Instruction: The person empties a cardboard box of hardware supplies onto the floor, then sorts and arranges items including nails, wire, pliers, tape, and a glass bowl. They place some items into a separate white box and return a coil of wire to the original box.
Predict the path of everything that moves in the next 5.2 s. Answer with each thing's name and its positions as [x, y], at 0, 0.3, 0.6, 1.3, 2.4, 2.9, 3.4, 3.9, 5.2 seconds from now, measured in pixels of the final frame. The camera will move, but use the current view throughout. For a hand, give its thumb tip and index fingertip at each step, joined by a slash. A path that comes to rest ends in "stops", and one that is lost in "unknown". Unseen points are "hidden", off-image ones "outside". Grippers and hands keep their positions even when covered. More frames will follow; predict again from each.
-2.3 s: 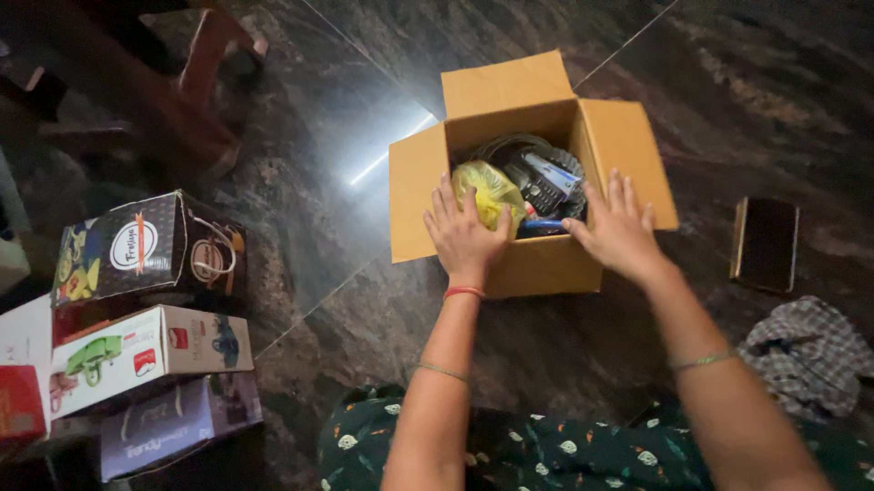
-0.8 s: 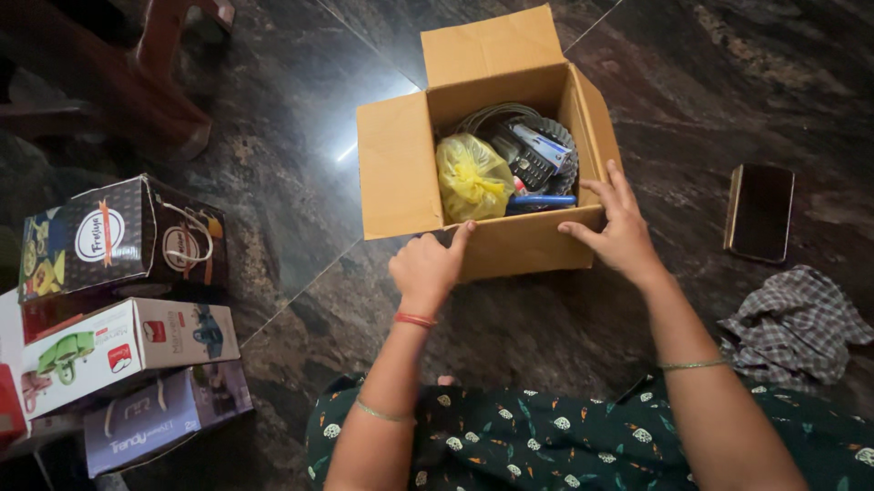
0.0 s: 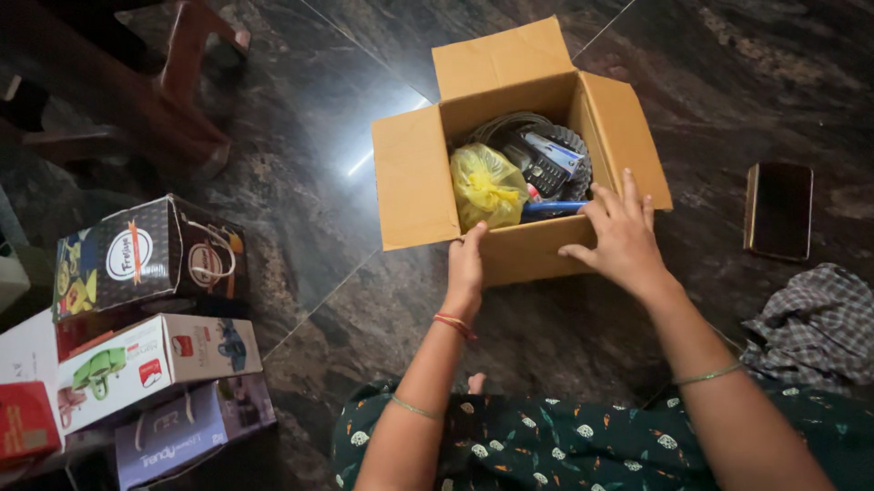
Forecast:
left hand: [479, 226]/[482, 234] [476, 229]/[481, 235] [465, 224]/[469, 221] [469, 229]/[481, 232] [527, 255]/[520, 213] [452, 217]/[481, 221] [506, 246]/[499, 191] [447, 213]/[424, 174] [486, 222]/[480, 222]
right hand: [563, 254]/[585, 212] [558, 250]/[577, 207] [551, 250]/[569, 208] [551, 250]/[571, 208] [554, 246]/[575, 203] [547, 245]/[569, 202] [549, 243]/[572, 200] [550, 245]/[573, 201] [552, 245]/[578, 207]

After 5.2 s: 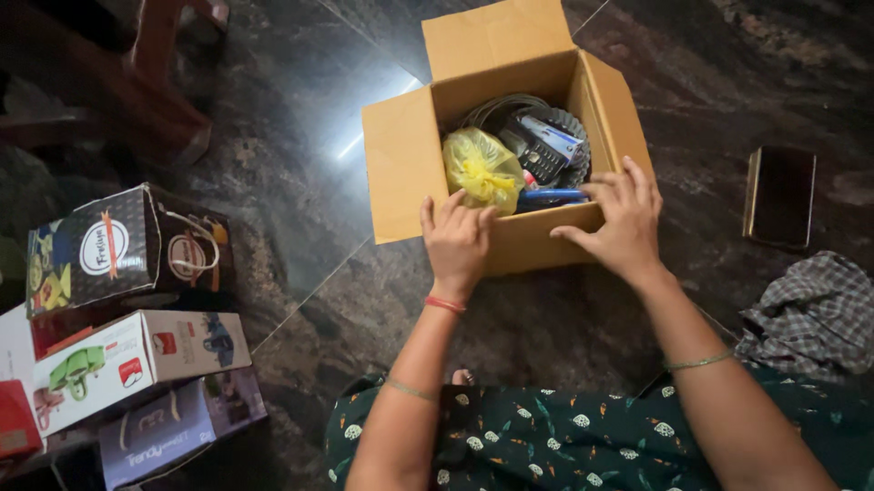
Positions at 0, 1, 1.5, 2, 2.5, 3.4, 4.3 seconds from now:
cardboard Crompton fan box: [512, 142] [510, 144] [516, 150] [518, 147] [494, 164] [479, 173] [527, 139]
left hand: [492, 208]/[485, 209] [454, 217]/[442, 224] [472, 225]/[448, 244] [454, 211]/[460, 214] [442, 211]/[433, 214] [522, 157]/[503, 174] [627, 126]/[609, 141]
right hand: [558, 233]/[586, 193] [604, 191]/[620, 170] [564, 225]/[585, 191] [555, 240]/[574, 219] [529, 257]/[535, 244] [570, 221]/[570, 205] [614, 205]/[581, 197]

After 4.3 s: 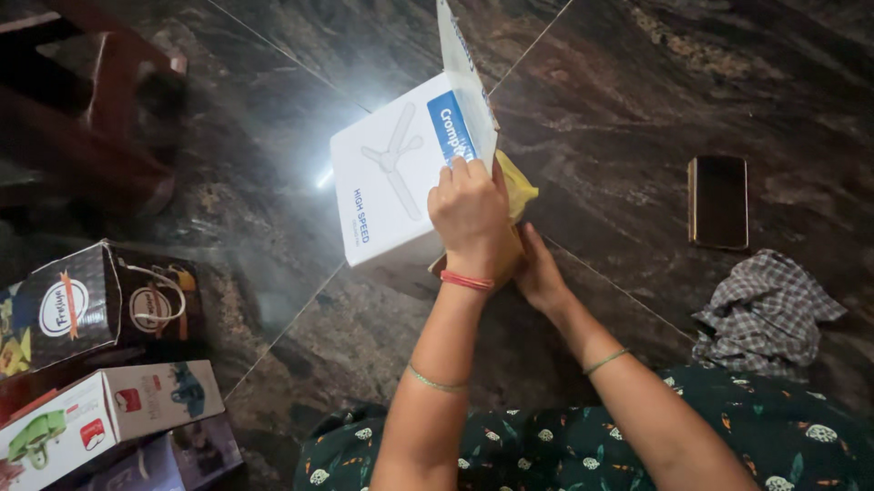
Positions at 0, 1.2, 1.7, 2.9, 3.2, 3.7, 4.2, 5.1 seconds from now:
cardboard Crompton fan box: [426, 184] [444, 196] [460, 191] [483, 169] [476, 162] [466, 168] [484, 170] [366, 192]
left hand: [495, 168]/[483, 183] [530, 218]/[521, 204] [408, 244]/[402, 232] [448, 235]/[403, 210] [439, 234]/[391, 206] [441, 239]/[387, 208] [500, 264]/[470, 207] [279, 248]/[278, 241]
right hand: [528, 229]/[501, 224] [515, 221]/[512, 216] [526, 223]/[523, 203] [578, 197]/[570, 173] [578, 192]/[570, 166] [577, 193]/[556, 171] [622, 183]/[599, 166] [436, 232]/[434, 240]

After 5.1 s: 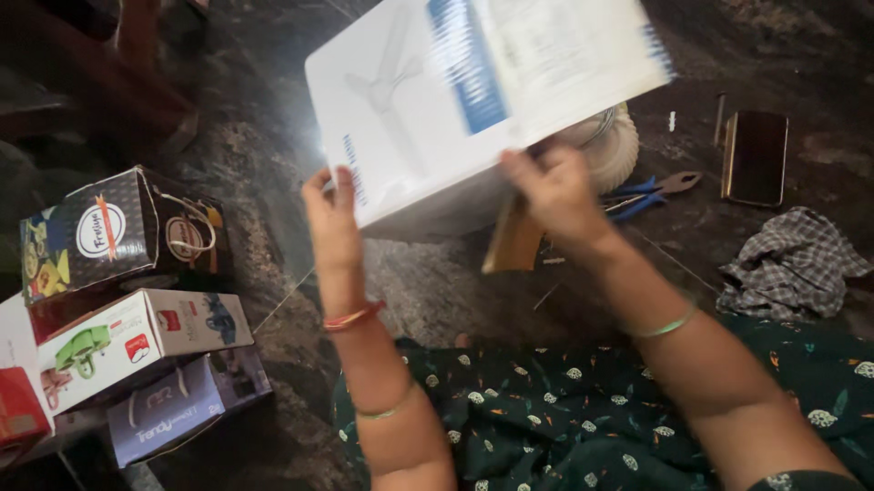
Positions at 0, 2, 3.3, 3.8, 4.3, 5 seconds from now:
cardboard Crompton fan box: [437, 116] [313, 97] [306, 152] [276, 142] [284, 134] [282, 146]
pile of steel nails: hidden [467, 221] [467, 221] [467, 221] [467, 221] [507, 204]
left hand: [343, 170]/[333, 167] [360, 198]/[347, 189] [334, 207]/[283, 210] [380, 188]/[325, 158] [334, 219]/[322, 170] [544, 203]/[519, 201]
right hand: [510, 162]/[501, 175] [344, 112]/[328, 102] [401, 151]/[372, 132] [489, 230]/[470, 190] [517, 216]/[501, 196] [526, 186]/[525, 169]

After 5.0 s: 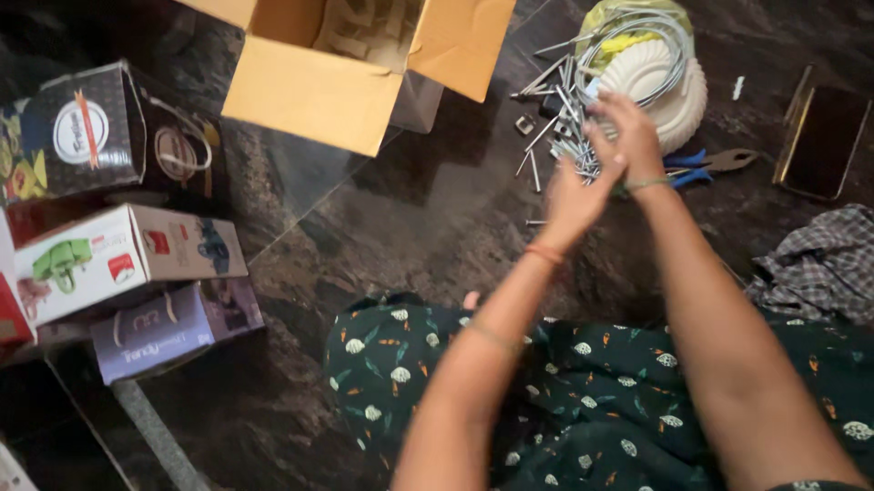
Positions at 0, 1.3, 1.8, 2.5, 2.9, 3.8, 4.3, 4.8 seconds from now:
cardboard Crompton fan box: [341, 38] [341, 38] [341, 38] [341, 38] [341, 38] [300, 47] [299, 29] [348, 54]
black printed carton with handle: [102, 136] [102, 136] [115, 145] [78, 170] [107, 165] stops
left hand: [613, 151]/[578, 146] [462, 186]/[453, 184] [202, 161]/[140, 128] [126, 195]/[78, 162] [375, 153]/[349, 143] [218, 152]/[201, 156] [411, 102]/[347, 55] [419, 144]/[399, 121]
right hand: [590, 129]/[593, 109] [522, 128]/[524, 110] [354, 196]/[345, 178] [411, 128]/[402, 99] [414, 97]/[410, 77] [652, 137]/[650, 122] [644, 152]/[648, 134] [609, 156]/[614, 136]

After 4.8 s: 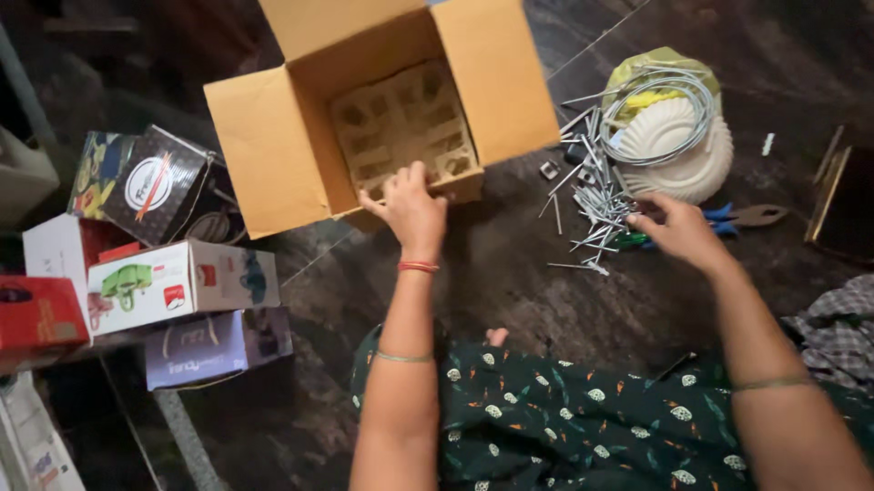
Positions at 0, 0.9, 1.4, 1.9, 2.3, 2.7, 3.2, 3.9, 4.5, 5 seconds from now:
coil of metal wire: [657, 116] [657, 116] [657, 116] [663, 115] [638, 119] [606, 107] stops
white fluted bowl: [675, 151] [675, 151] [685, 142] [667, 152] [634, 162] [607, 159] stops
blue-handled pliers: [727, 220] [727, 220] [727, 220] [727, 220] [727, 220] [727, 220] [726, 233] [673, 208] stops
pile of steel nails: [601, 209] [601, 209] [601, 209] [601, 209] [601, 209] [602, 247] [602, 245] [583, 232] stops
white plastic wall plug: [767, 143] [767, 143] [767, 143] [767, 143] [767, 143] [767, 143] [767, 143] [767, 143] [772, 154] [736, 164]
long dark nail: [828, 154] [828, 154] [828, 154] [828, 154] [828, 154] [828, 154] [828, 154] [828, 154] [764, 168] [708, 180]
left hand: [443, 197]/[425, 175] [427, 195]/[423, 166] [532, 211]/[535, 174] [549, 206]/[525, 162] [599, 208]/[562, 176] [608, 214]/[565, 179] [605, 218]/[559, 180] [605, 223]/[569, 180] stops
right hand: [631, 222]/[638, 202] [642, 224]/[654, 204] [692, 182]/[760, 151] [667, 191]/[733, 152] [638, 204]/[693, 155] [694, 167]/[702, 158] [713, 255]/[719, 214] [803, 173]/[823, 156] [771, 180]/[792, 147] [680, 204]/[682, 187]

